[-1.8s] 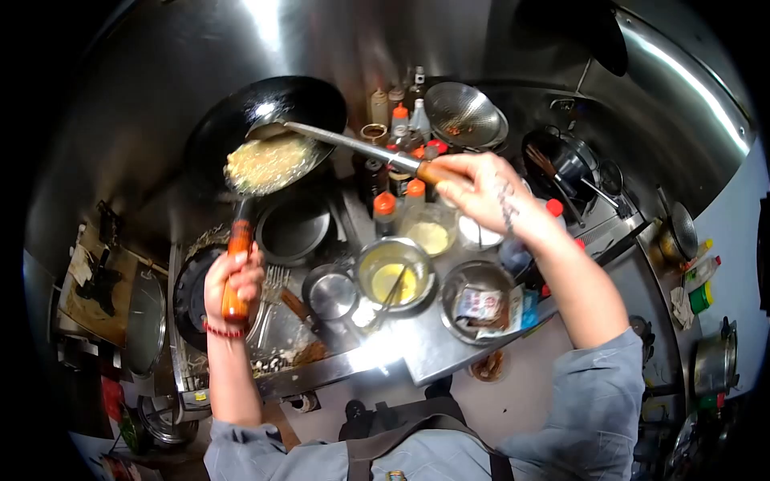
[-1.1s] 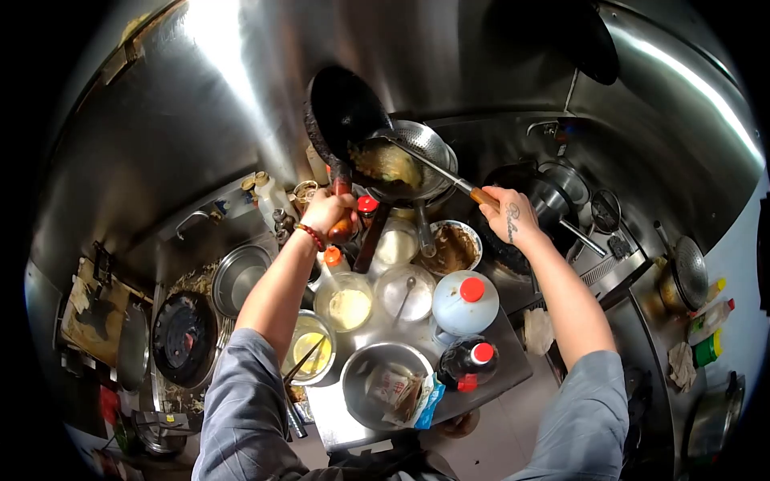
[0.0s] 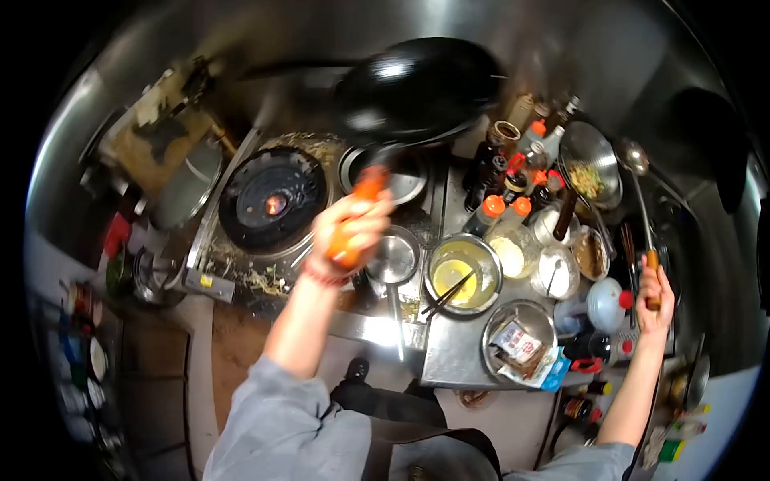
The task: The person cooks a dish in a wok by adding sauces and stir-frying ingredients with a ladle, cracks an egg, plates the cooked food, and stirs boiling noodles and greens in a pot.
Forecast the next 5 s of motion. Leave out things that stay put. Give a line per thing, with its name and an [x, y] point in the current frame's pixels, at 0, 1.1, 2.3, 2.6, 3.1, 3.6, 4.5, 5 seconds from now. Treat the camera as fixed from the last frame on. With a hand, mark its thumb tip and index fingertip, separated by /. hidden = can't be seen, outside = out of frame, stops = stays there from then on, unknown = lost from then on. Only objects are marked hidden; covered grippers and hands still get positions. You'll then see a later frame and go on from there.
black wok with wooden handle: [415, 94] [264, 187] stops
long steel ladle with wooden handle: [644, 219] [489, 430] [477, 411] [482, 415] [482, 415] [498, 437] [365, 282] [266, 220]
left hand: [358, 202]/[387, 192] [411, 412]/[416, 409] [366, 402]/[363, 406] [404, 417]/[398, 417] [404, 421]/[397, 414] [399, 431]/[401, 425] [290, 391]/[294, 383] [238, 442]/[234, 436]
right hand: [660, 266]/[643, 256] [465, 452]/[469, 451] [464, 424]/[463, 423] [469, 429]/[468, 430] [473, 430]/[471, 431] [479, 465]/[478, 463] [353, 427]/[372, 405] [291, 285]/[293, 264]

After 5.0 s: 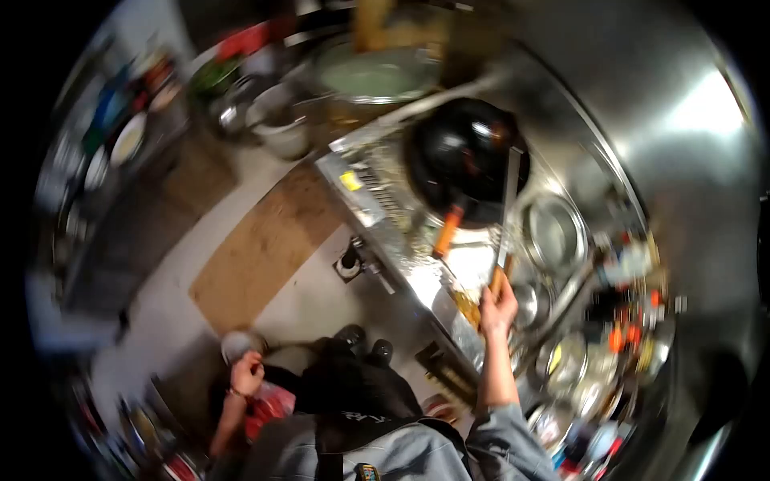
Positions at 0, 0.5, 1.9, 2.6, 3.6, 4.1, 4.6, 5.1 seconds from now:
long steel ladle with wooden handle: [508, 216] [264, 228] [243, 334] [248, 317] [295, 247] [492, 186] [493, 193] [509, 192]
white plastic bucket lid: [241, 348] [241, 348] [223, 353] [226, 352] [237, 348] stops
left hand: [262, 364]/[260, 355] [264, 318]/[264, 319] [227, 368]/[231, 364] [232, 365]/[236, 361] [256, 336]/[263, 336] [260, 326]/[266, 327] [248, 353]/[254, 356] [253, 336]/[258, 338]
right hand: [485, 289]/[497, 272] [305, 306]/[305, 298] [263, 330]/[262, 327] [271, 309]/[270, 309] [363, 309]/[358, 298] [528, 252]/[527, 250] [516, 250]/[514, 245] [527, 253]/[526, 251]

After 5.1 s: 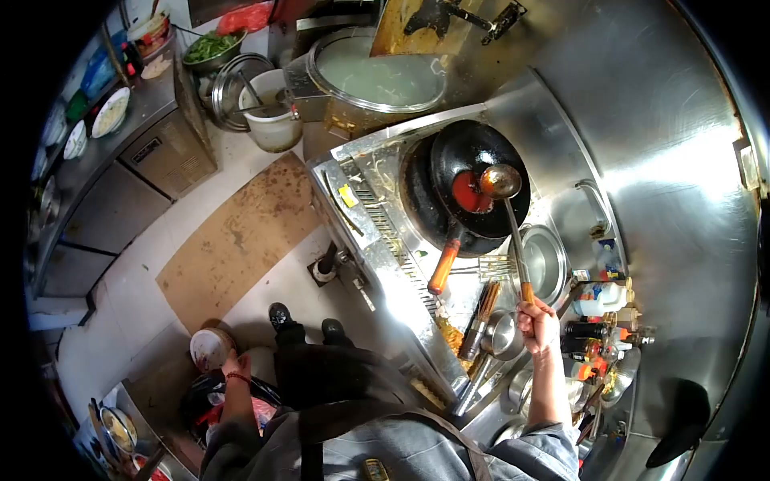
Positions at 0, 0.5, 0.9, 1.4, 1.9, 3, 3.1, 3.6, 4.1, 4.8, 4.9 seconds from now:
long steel ladle with wooden handle: [516, 240] [514, 243] [165, 269] [120, 429] [102, 356] [546, 290] [545, 292] [569, 294] [504, 250] [546, 270] [548, 295]
left hand: [229, 348]/[234, 350] [238, 379]/[236, 379] [221, 394]/[225, 391] [254, 448]/[255, 446] [215, 379]/[216, 378] [337, 252]/[343, 252] [334, 267]/[340, 269] [434, 274]/[441, 283] [336, 267]/[342, 263] [294, 282]/[297, 280] [299, 281]/[300, 279]
right hand: [525, 302]/[524, 300] [509, 290]/[516, 271] [216, 358]/[212, 343] [137, 423]/[136, 426] [139, 360]/[139, 355] [523, 349]/[529, 339] [521, 349]/[526, 339] [559, 372]/[556, 359] [494, 308]/[492, 303] [523, 332]/[532, 320] [523, 346]/[530, 336]

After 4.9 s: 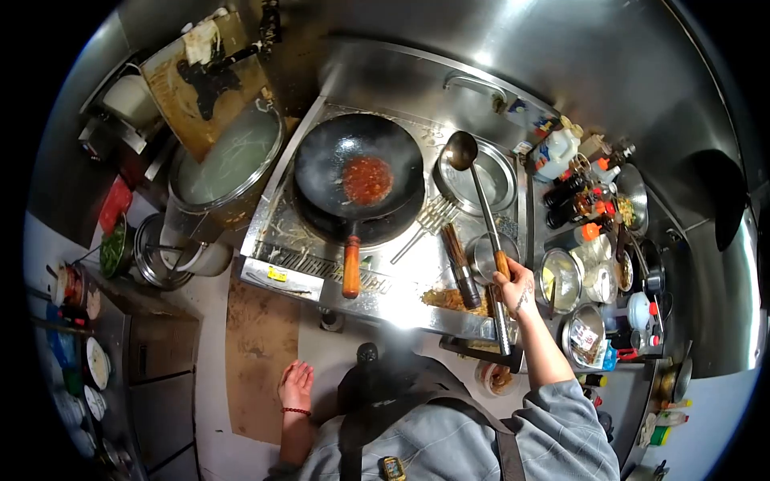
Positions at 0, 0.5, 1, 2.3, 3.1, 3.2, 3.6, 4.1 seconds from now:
long steel ladle with wooden handle: [484, 210] [478, 227] [403, 221] [403, 228] stops
perforated steel strainer with handle: [630, 201] [630, 201] [630, 201] [625, 139] [372, 153] [372, 124] [669, 179] [640, 217]
left hand: [294, 365]/[296, 361] [299, 359]/[300, 353] [309, 363]/[310, 363] [354, 360]/[361, 363] [304, 422]/[313, 422] [304, 414]/[312, 413] [343, 380]/[347, 382] [393, 407]/[395, 408]
right hand: [494, 274]/[496, 259] [503, 299]/[500, 290] [431, 286]/[436, 257] [658, 286]/[648, 257] [454, 244]/[451, 209] [473, 248]/[473, 209] [630, 272]/[636, 259] [650, 246]/[653, 242]

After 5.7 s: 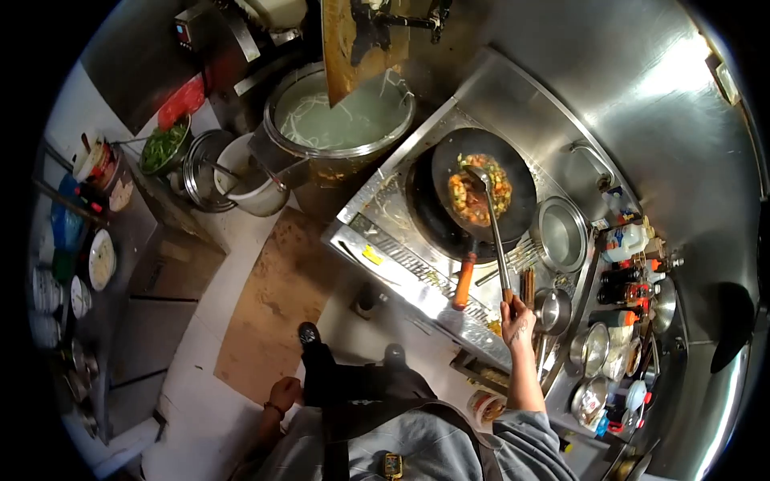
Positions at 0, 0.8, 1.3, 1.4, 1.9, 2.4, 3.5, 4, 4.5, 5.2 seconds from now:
handful of leafy greens: hidden hidden hidden hidden hidden hidden hidden [162, 147] [155, 146] [260, 82]
left hand: [294, 381]/[296, 382] [212, 320]/[214, 321] unknown
right hand: [510, 308]/[516, 300] [407, 109]/[401, 95] unknown

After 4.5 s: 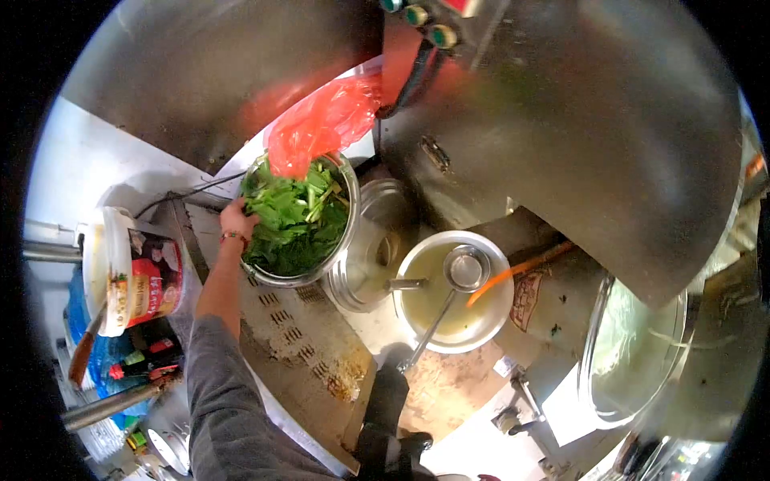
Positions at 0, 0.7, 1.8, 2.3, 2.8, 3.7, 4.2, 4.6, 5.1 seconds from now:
handful of leafy greens: [265, 214] [640, 377] hidden hidden hidden hidden hidden hidden hidden
egg: hidden hidden hidden hidden hidden [591, 474] outside outside outside
egg: hidden hidden hidden hidden hidden [585, 474] outside outside outside
left hand: [255, 216]/[245, 201] [651, 420]/[671, 398] outside/[517, 480] outside outside [581, 476]/[590, 473] outside outside outside
right hand: outside/[480, 478] outside outside outside outside outside outside outside outside

